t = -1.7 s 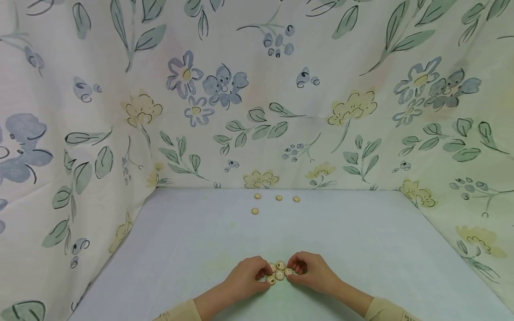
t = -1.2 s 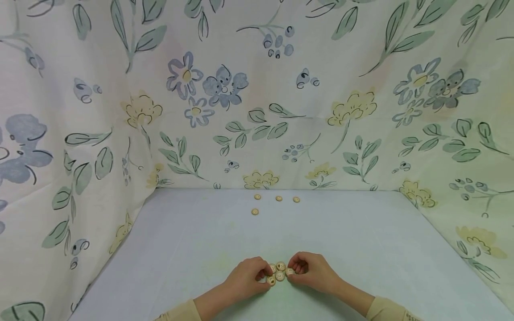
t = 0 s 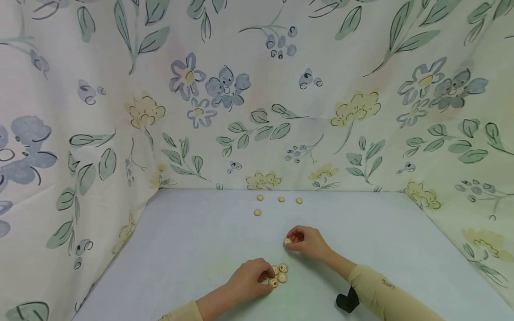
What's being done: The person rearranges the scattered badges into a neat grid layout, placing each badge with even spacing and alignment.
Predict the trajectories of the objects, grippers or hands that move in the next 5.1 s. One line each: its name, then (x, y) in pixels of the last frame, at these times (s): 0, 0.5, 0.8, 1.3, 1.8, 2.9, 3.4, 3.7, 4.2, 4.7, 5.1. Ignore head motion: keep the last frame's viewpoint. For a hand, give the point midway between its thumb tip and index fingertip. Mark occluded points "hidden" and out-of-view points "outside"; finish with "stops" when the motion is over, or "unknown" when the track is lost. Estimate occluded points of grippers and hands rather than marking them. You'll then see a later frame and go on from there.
round wooden badge: (288, 242) (282, 224) (281, 218) stops
right hand: (287, 244) (282, 226) (281, 220) (279, 216) (280, 216) (283, 218) (287, 228) (292, 239) (293, 259) (289, 277) (286, 280)

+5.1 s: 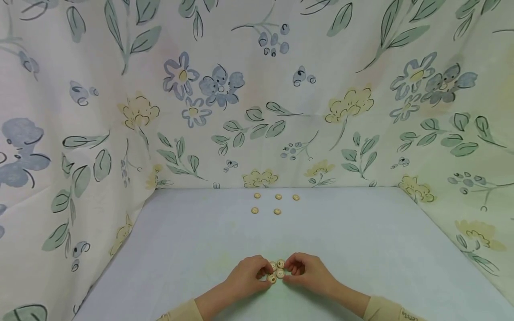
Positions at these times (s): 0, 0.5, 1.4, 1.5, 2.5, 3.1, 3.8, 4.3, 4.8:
round wooden badge: (279, 274) (281, 274) (281, 274) (281, 274) (287, 248) (294, 224) (297, 214) stops
right hand: (284, 276) (281, 277) (281, 278) (281, 277) (288, 251) (295, 226) (299, 215) stops

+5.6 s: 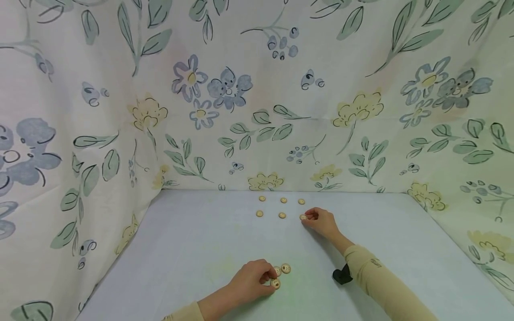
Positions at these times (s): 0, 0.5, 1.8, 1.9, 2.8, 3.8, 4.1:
round wooden badge with dark mark: (286, 267) (286, 267) (286, 267) (286, 267) (285, 268) (283, 258) (275, 249)
right hand: (305, 219) (305, 224) (288, 267) (287, 269) (285, 271) (282, 261) (275, 251)

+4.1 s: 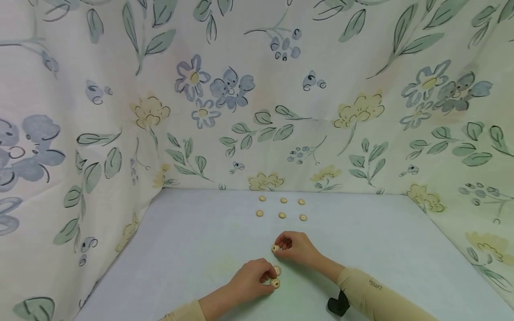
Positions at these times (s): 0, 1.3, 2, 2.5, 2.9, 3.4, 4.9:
round wooden badge with dark mark: (275, 248) (255, 230) stops
left hand: (275, 286) (274, 285) (274, 286) (274, 285) (271, 286) (268, 286) (263, 286)
right hand: (275, 251) (254, 231) (255, 231) (260, 234) (269, 239) (277, 250) (276, 274)

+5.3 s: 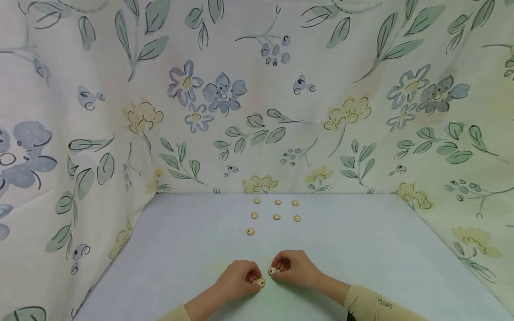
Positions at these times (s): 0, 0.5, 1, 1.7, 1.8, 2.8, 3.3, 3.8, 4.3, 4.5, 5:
round wooden badge with dark mark: (272, 270) (273, 263) (274, 242) (275, 233) stops
round wooden badge with dark mark: (260, 282) (261, 282) (261, 282) (260, 282) (260, 282) (260, 282) (260, 281) (261, 281) (262, 281) (263, 281) (284, 262)
left hand: (259, 286) (259, 287) (259, 286) (259, 286) (259, 286) (259, 285) (260, 286) (260, 287) (261, 286) (262, 284) (282, 264)
right hand: (272, 273) (272, 266) (274, 245) (275, 236) (275, 236) (277, 237) (284, 249) (286, 266) (290, 289) (291, 294) (292, 296)

